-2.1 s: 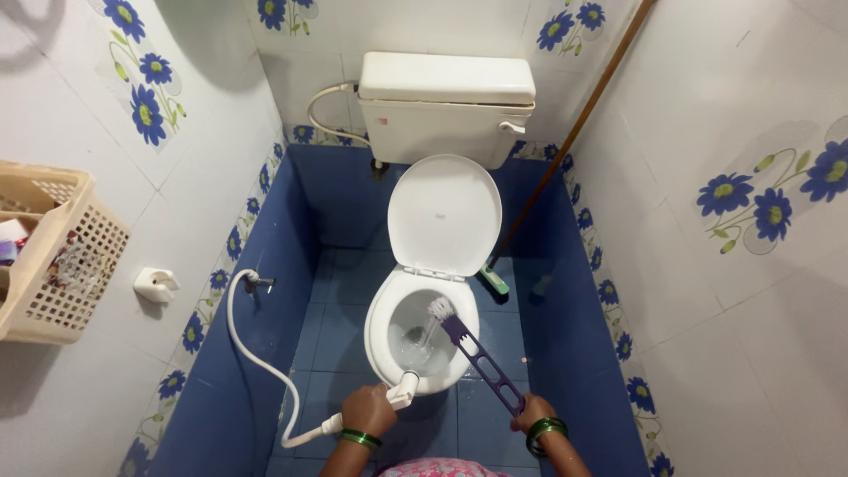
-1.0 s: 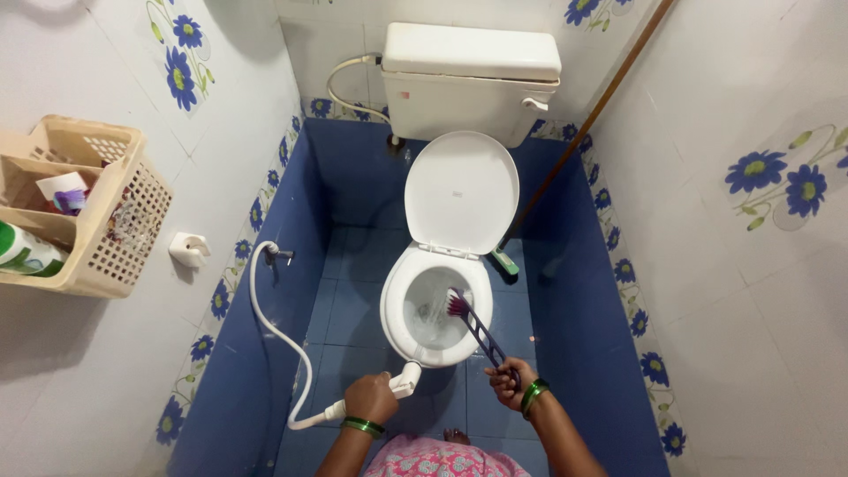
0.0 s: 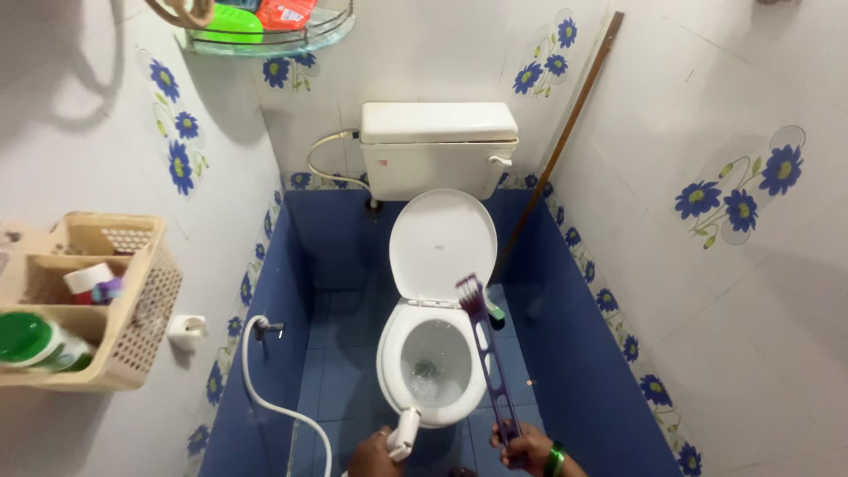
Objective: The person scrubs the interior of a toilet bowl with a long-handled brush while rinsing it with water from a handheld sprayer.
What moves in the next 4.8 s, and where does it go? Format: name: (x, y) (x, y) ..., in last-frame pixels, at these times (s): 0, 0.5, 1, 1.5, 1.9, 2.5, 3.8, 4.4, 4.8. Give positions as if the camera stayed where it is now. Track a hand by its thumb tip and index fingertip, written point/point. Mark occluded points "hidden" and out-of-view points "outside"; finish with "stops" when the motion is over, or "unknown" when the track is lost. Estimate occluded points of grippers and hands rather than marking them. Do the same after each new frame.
purple long-handled toilet brush: (490, 364) (505, 277) (498, 238) (511, 205) (507, 208) (523, 290) (453, 389) stops
white handheld sprayer with hose: (400, 440) (370, 387) (377, 393) (394, 365) (401, 328) (403, 320) (380, 383) (397, 371) (399, 372)
left hand: (403, 449)/(389, 420) (378, 392)/(357, 382) (386, 387)/(368, 382) (394, 359)/(378, 356) (407, 332)/(391, 327) (412, 325)/(395, 319) (383, 391)/(373, 380) (399, 377)/(387, 366) (400, 380)/(389, 368)
right hand: (509, 447)/(494, 429) (480, 289)/(476, 276) (504, 222)/(498, 232) (510, 190)/(508, 196) (501, 195)/(504, 202) (529, 325)/(532, 328) (478, 416)/(482, 411) (494, 394)/(482, 392) (481, 401)/(477, 396)

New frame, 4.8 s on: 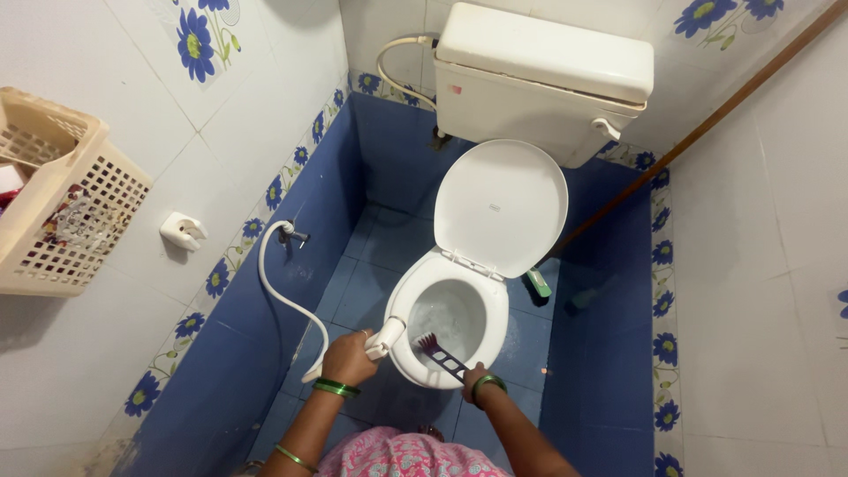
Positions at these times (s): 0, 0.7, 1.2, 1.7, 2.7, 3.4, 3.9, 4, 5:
purple long-handled toilet brush: (449, 363) (439, 350) (445, 349) (452, 354) (450, 358) (425, 338) (441, 345) (470, 345) (494, 365)
left hand: (378, 353)/(372, 334) (365, 362)/(362, 344) (369, 357)/(362, 342) (377, 352)/(369, 335) (379, 359)/(377, 346) (376, 333)/(372, 325) (370, 331)/(366, 326) (368, 337)/(364, 332) (365, 356)/(362, 352)
right hand: (467, 393)/(467, 384) (445, 366)/(448, 360) (463, 370)/(462, 366) (472, 390)/(470, 386) (478, 391)/(474, 386) (486, 345)/(482, 338) (495, 367)/(492, 360) (492, 374)/(490, 367) (507, 408)/(514, 405)

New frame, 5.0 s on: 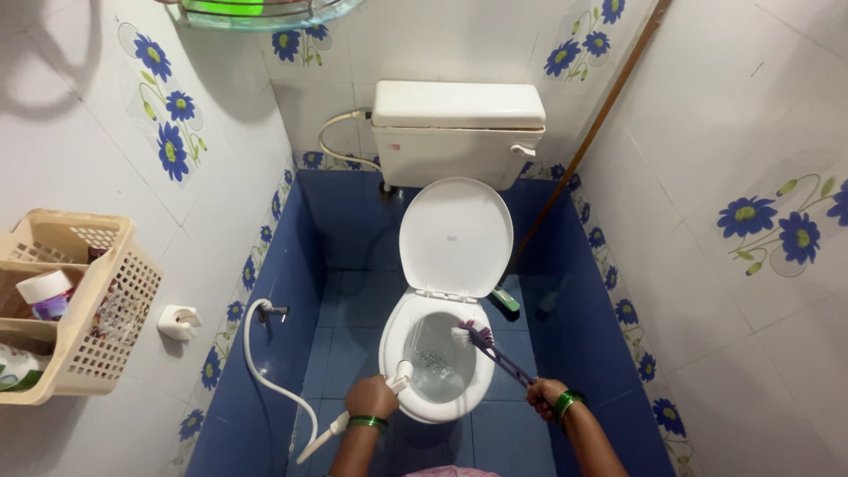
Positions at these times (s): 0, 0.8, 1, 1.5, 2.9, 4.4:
purple long-handled toilet brush: (504, 362) (499, 361) (498, 355) (470, 339) (450, 351) (465, 368)
white handheld sprayer with hose: (395, 383) (424, 380) (429, 378) (437, 381) (434, 376) (453, 346)
left hand: (389, 389)/(386, 388) (417, 389)/(417, 383) (422, 385)/(420, 382) (427, 389)/(424, 385) (423, 384)/(422, 381) (447, 348)/(436, 345)
right hand: (526, 395)/(530, 390) (519, 385)/(523, 384) (516, 376)/(522, 375) (472, 332)/(480, 337) (452, 354)/(450, 355) (473, 366)/(478, 372)

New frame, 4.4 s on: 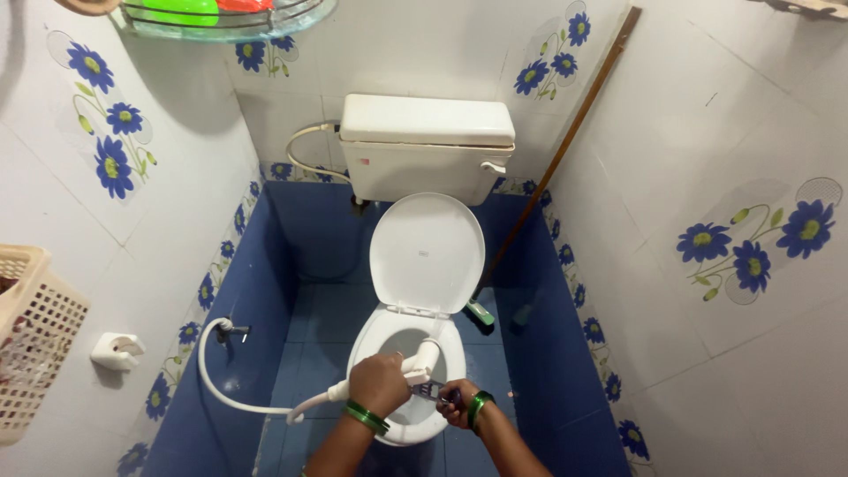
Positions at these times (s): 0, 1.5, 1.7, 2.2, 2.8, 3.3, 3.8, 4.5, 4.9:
purple long-handled toilet brush: (432, 391) (446, 384) (453, 379) (468, 380) (457, 369) (435, 367) (428, 367) (410, 371) (415, 384)
white handheld sprayer with hose: (415, 371) (343, 445) (356, 459) (397, 451) (365, 399) (355, 412) (394, 429) (403, 419) (385, 412)
left hand: (408, 373)/(397, 370) (330, 453)/(332, 448) (342, 466)/(344, 461) (386, 455)/(387, 451) (355, 405)/(355, 402) (343, 425)/(342, 421) (377, 439)/(378, 434) (386, 428)/(386, 424) (371, 422)/(369, 418)
right hand: (440, 388)/(444, 395) (468, 390)/(469, 396) (474, 387)/(476, 393) (491, 387)/(494, 394) (477, 373)/(479, 378) (449, 362)/(452, 368) (422, 356)/(426, 361) (404, 378)/(404, 379) (414, 378)/(413, 381)

